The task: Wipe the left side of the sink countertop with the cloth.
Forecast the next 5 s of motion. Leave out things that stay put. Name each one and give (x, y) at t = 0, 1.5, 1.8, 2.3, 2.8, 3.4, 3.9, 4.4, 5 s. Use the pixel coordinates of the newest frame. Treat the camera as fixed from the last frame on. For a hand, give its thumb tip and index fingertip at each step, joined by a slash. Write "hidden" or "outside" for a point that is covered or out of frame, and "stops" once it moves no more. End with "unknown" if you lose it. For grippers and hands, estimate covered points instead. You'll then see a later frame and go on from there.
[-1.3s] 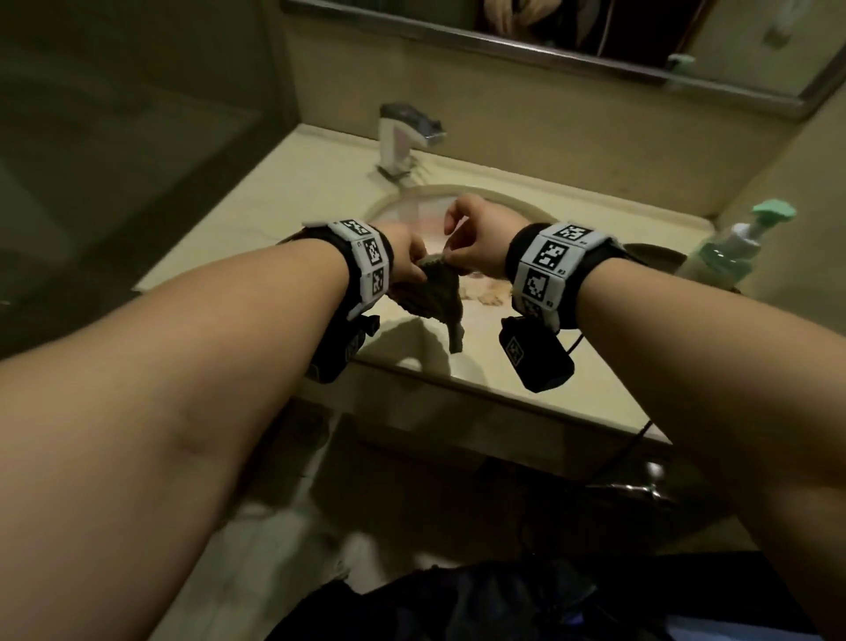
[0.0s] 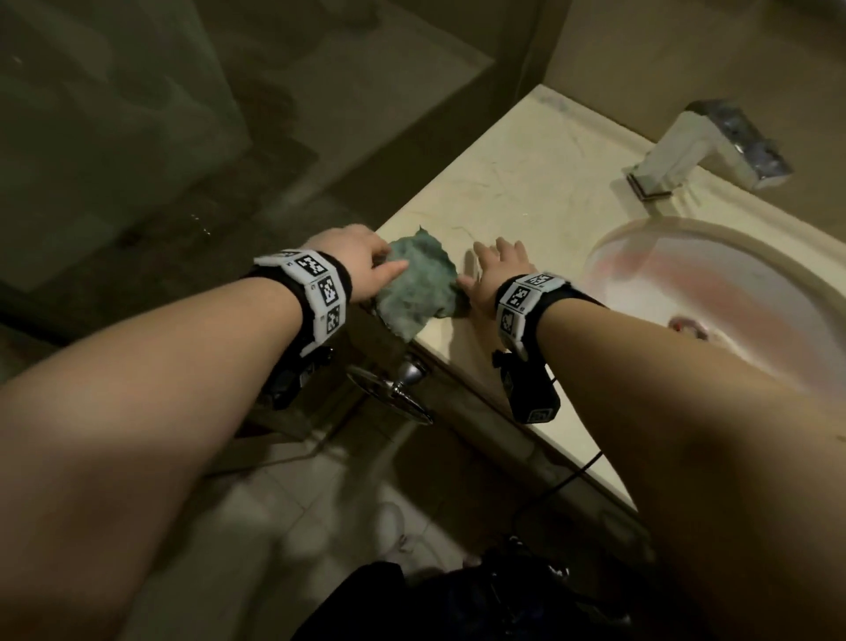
gray-green cleaning cloth: (418, 282) (389, 280) (396, 249) (376, 265) (401, 293) (401, 239) (370, 276) (397, 269) (384, 258)
left hand: (408, 260)/(384, 251) (409, 305)/(408, 267) (415, 273)/(415, 239) (391, 288)/(392, 253) (420, 320)/(428, 284) (415, 264)/(419, 230) (388, 302)/(393, 264) (414, 295)/(421, 261) (400, 281)/(406, 248)
right hand: (460, 273)/(479, 246) (445, 289)/(473, 259) stops

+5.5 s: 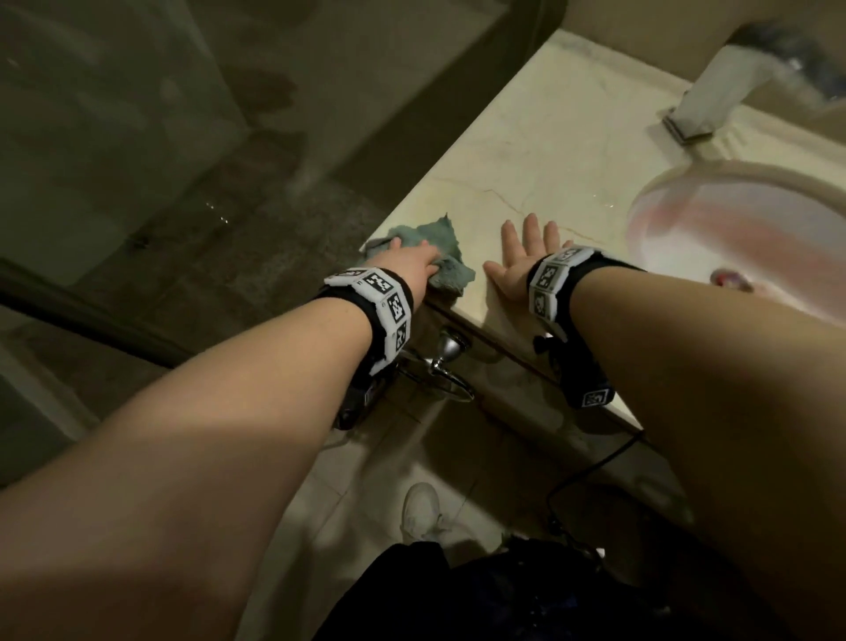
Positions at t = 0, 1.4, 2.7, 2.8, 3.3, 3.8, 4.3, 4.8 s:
gray-green cleaning cloth: (426, 254) (617, 2) (557, 55) (557, 56) (585, 55) (560, 45) (542, 70) (560, 47)
left hand: (427, 265)/(432, 256) outside (555, 74)/(565, 71) (556, 76)/(569, 69) (590, 74)/(606, 64) (557, 57)/(570, 48) (529, 87)/(550, 73) (551, 64)/(569, 47)
right hand: (488, 262)/(507, 226) (601, 106)/(618, 107) (598, 105)/(621, 90) (597, 105)/(622, 87) (588, 112)/(621, 89) (591, 106)/(620, 87) stops

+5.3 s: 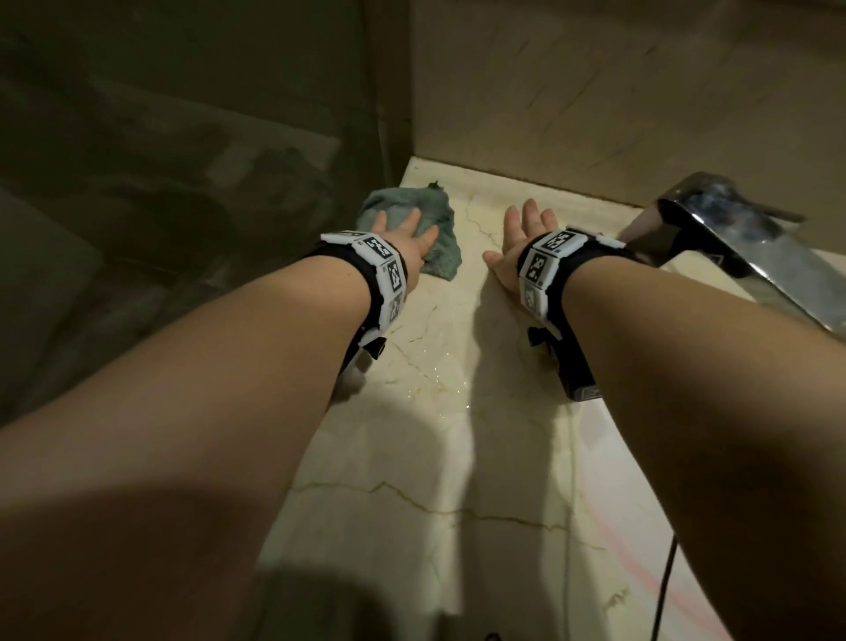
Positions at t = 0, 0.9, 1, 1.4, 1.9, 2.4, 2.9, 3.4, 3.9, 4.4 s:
gray-green cleaning cloth: (411, 229) (439, 182) (430, 180) (417, 194) (413, 221) (434, 182) (437, 225) (444, 191) (431, 222) (433, 178)
left hand: (408, 266)/(433, 224) (436, 217)/(464, 180) (425, 213)/(449, 177) (422, 222)/(433, 193) (410, 261)/(435, 220) (436, 222)/(454, 183) (432, 265)/(463, 224) (446, 232)/(469, 193) (429, 265)/(460, 224) (436, 205)/(452, 180)
right hand: (486, 251)/(512, 209) (485, 253)/(511, 209) (485, 253)/(511, 208) (484, 250)/(508, 209) (483, 251)/(510, 208) (483, 251)/(507, 208) (485, 249)/(508, 207) (462, 257)/(491, 212) (483, 250)/(510, 206) (482, 250)/(509, 206)

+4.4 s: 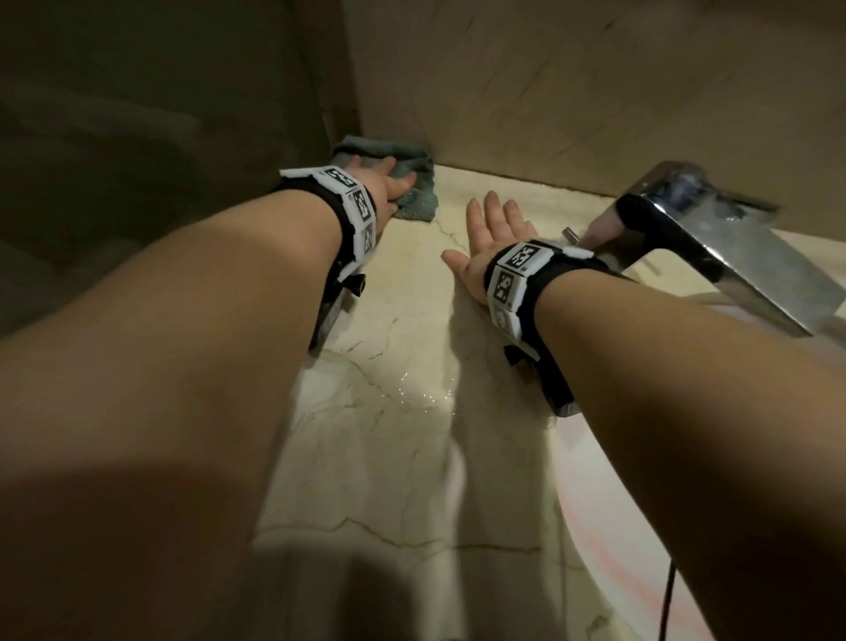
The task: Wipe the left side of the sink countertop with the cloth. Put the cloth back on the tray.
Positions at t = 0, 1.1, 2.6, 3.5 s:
gray-green cleaning cloth: (387, 174) (464, 296) outside outside
left hand: (393, 204)/(409, 175) (471, 237)/(454, 221) outside outside
right hand: (445, 250)/(472, 201) (516, 266)/(534, 228) outside outside

